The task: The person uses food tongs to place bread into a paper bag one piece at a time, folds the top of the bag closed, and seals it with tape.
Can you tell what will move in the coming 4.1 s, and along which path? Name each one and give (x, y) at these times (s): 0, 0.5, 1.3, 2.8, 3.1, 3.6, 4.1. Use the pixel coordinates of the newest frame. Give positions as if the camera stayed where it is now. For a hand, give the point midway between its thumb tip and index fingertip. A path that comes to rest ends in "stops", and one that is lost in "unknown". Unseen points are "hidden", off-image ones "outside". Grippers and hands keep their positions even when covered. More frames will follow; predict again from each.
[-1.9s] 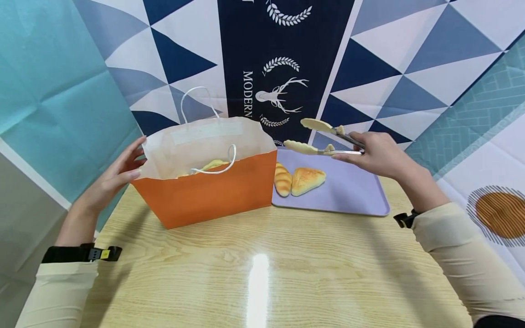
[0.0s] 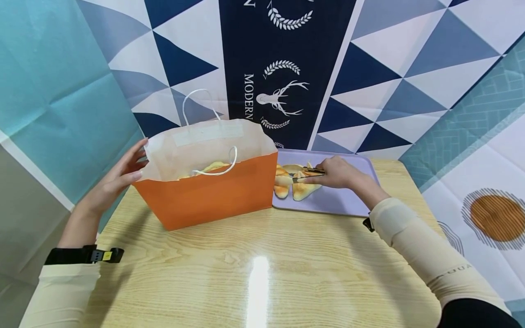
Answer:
cream-tipped metal tongs: (313, 175) (313, 174) (318, 164) (326, 107) (315, 104) (283, 106) (240, 118)
striped croissant: (282, 183) (283, 182) (283, 171) (282, 111) (268, 108) (236, 114) (200, 132)
right hand: (322, 183) (323, 182) (329, 171) (345, 117) (332, 108) (307, 117) (264, 126)

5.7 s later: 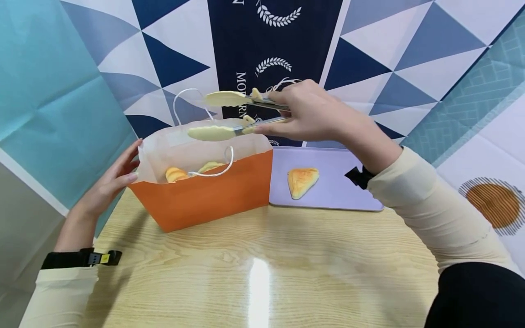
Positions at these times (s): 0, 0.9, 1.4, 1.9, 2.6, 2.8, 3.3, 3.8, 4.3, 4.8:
cream-tipped metal tongs: (250, 114) (324, 119) (334, 144) (344, 159) (342, 174) (342, 176) (340, 177) (331, 175) stops
triangular bread: (302, 181) (302, 181) (302, 181) (302, 181) (302, 181) (302, 181) (299, 182) (291, 180) stops
right hand: (277, 125) (344, 122) (352, 145) (361, 166) (364, 182) (365, 184) (362, 185) (352, 181) stops

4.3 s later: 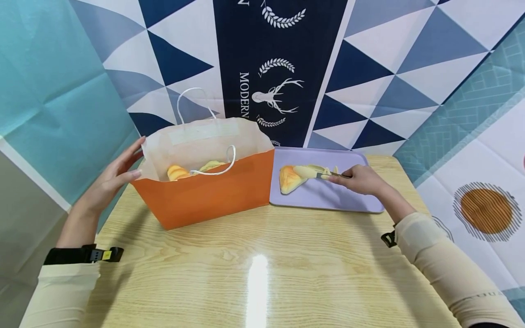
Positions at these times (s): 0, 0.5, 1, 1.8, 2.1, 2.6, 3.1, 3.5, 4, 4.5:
cream-tipped metal tongs: (330, 175) (330, 176) (330, 173) (321, 188) (321, 188) (320, 187) (321, 175) (323, 151) (312, 129) (281, 127)
triangular bread: (291, 179) (292, 178) (292, 178) (292, 178) (292, 178) (292, 177) (293, 163) (289, 133) (269, 108) (234, 112)
right hand: (350, 182) (351, 184) (346, 184) (329, 191) (331, 191) (330, 190) (333, 179) (335, 155) (323, 133) (293, 131)

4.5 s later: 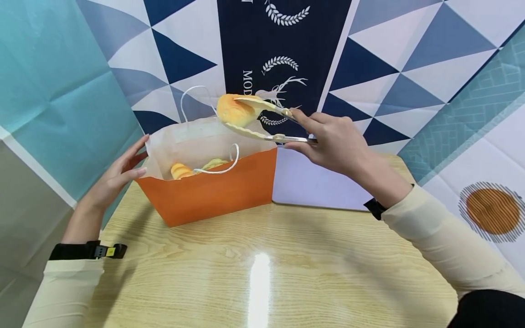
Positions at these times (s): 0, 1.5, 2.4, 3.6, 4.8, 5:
cream-tipped metal tongs: (284, 126) (259, 125) (333, 118) (420, 174) (415, 205) (413, 205)
triangular bread: (237, 110) (216, 159) stops
right hand: (296, 130) (274, 128) (345, 123) (429, 187) (427, 214) (425, 218)

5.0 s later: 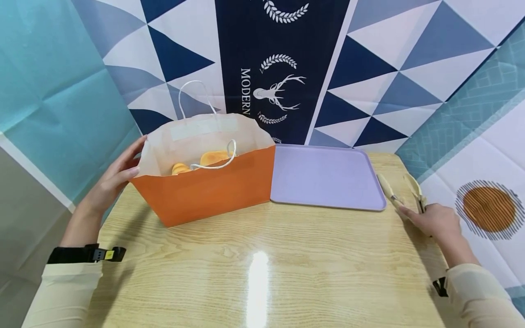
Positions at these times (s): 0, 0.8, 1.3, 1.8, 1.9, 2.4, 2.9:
orange paper bag: (208, 174) (208, 174) (207, 173) (206, 169) (204, 166) (204, 145) (202, 138)
left hand: (150, 152) (147, 166) (177, 191) (176, 185) (174, 180) (176, 153) (176, 141)

